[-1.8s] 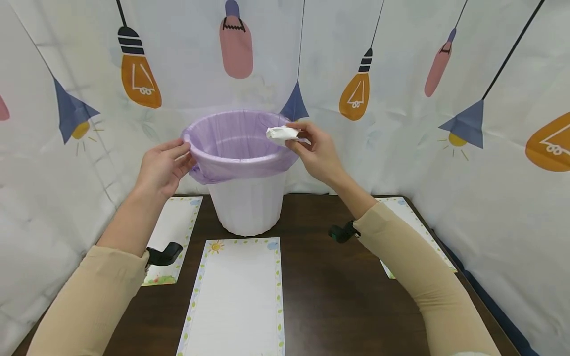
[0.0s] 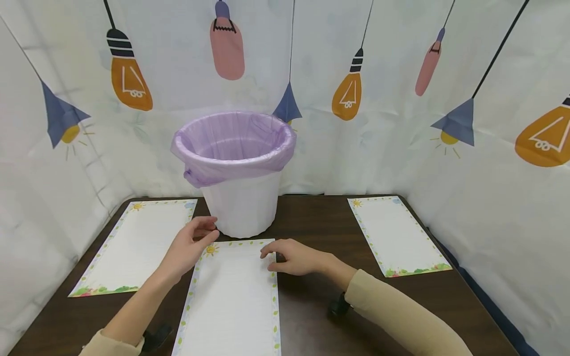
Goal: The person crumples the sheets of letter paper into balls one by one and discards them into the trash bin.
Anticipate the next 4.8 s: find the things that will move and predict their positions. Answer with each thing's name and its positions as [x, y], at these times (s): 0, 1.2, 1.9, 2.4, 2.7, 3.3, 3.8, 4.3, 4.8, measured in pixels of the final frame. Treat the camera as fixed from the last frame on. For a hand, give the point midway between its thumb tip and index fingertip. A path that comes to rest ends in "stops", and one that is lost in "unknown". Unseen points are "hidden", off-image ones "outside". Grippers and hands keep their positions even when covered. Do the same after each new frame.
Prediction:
letter paper with colorful border: [233, 296] [260, 293] [290, 289] [296, 278] [296, 270] [295, 272] stops
left hand: [205, 226] [240, 283] [249, 295] [255, 298] [252, 293] [250, 290] [251, 290] stops
right hand: [255, 266] [281, 269] [309, 267] [322, 262] [324, 257] [325, 253] [327, 252] [321, 255] [315, 232]

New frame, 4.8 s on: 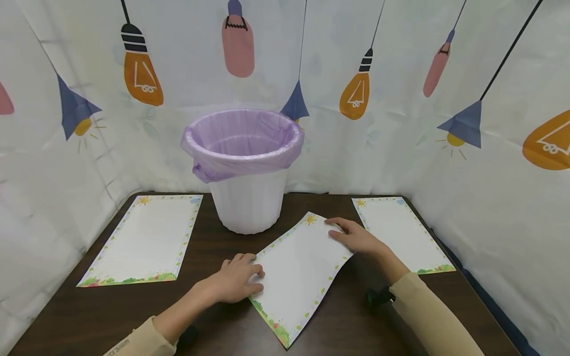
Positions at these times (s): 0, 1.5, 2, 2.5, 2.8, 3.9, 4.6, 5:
letter paper with colorful border: [298, 270] [308, 257] [303, 253] [300, 258] [292, 263] [289, 256] [293, 249] [288, 250]
left hand: [253, 289] [252, 259] [250, 253] [253, 249] [254, 251] [254, 242] [266, 246] [269, 245]
right hand: [320, 229] [336, 234] [339, 223] [327, 230] [313, 244] [292, 244] [287, 229] [284, 230]

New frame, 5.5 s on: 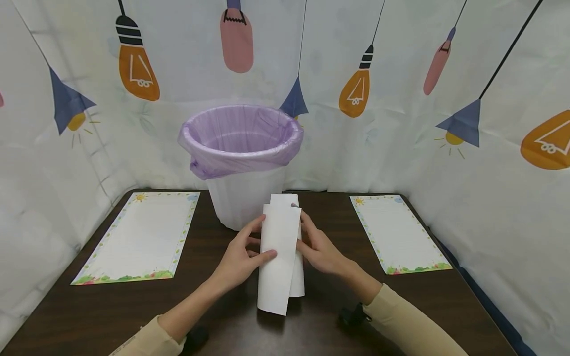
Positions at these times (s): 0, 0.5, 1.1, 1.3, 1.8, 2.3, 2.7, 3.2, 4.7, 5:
left hand: [261, 235] [259, 232] [252, 228] [253, 228] [254, 228] [258, 231] [264, 236] [264, 246] [277, 244] [278, 245]
right hand: [283, 226] [287, 236] [282, 252] [280, 258] [275, 259] [277, 260] [285, 256] [293, 245] [293, 235] [291, 229]

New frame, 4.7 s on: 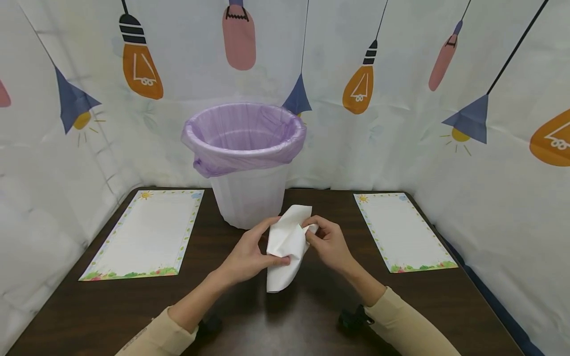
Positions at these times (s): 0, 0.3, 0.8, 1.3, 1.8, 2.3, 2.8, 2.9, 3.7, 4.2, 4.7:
letter paper with colorful border: [289, 245] [289, 242] [285, 232] [281, 234] [283, 239] [284, 238] [287, 239] [287, 238] [291, 227] stops
left hand: [280, 242] [281, 242] [272, 238] [269, 240] [270, 243] [270, 242] [270, 241] [271, 237] [265, 235] [270, 228] [273, 225]
right hand: [296, 233] [294, 227] [285, 229] [283, 231] [281, 234] [284, 235] [284, 240] [285, 238] [292, 229] [288, 231] [286, 236]

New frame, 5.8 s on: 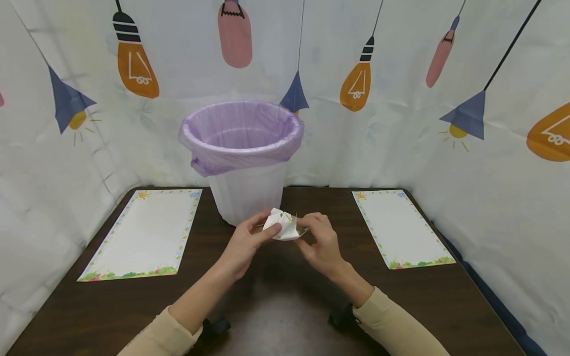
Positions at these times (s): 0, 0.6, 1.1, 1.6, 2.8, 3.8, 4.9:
letter paper with colorful border: [283, 226] [283, 224] [279, 230] [281, 223] [285, 226] [280, 225] [273, 209]
left hand: [268, 220] [271, 220] [270, 221] [271, 221] [275, 225] [272, 224] [259, 209]
right hand: [284, 229] [283, 228] [276, 234] [280, 229] [287, 234] [278, 231] [274, 220]

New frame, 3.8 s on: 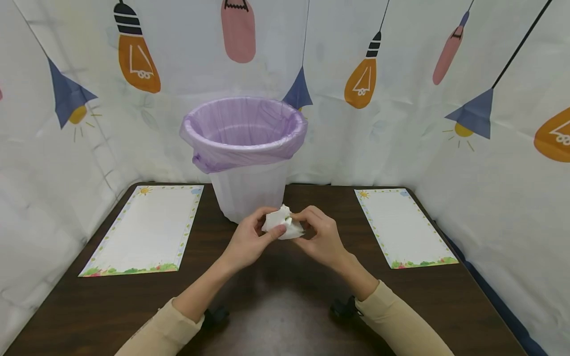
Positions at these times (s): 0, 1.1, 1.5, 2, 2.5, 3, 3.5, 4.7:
letter paper with colorful border: [282, 223] [275, 207] [278, 210] [280, 209] [283, 209] [286, 214] [290, 210] [286, 214]
left hand: [275, 222] [262, 207] [267, 211] [267, 210] [270, 214] [272, 217] [266, 209] [270, 221]
right hand: [281, 229] [276, 218] [281, 212] [277, 211] [280, 212] [283, 217] [294, 215] [280, 218]

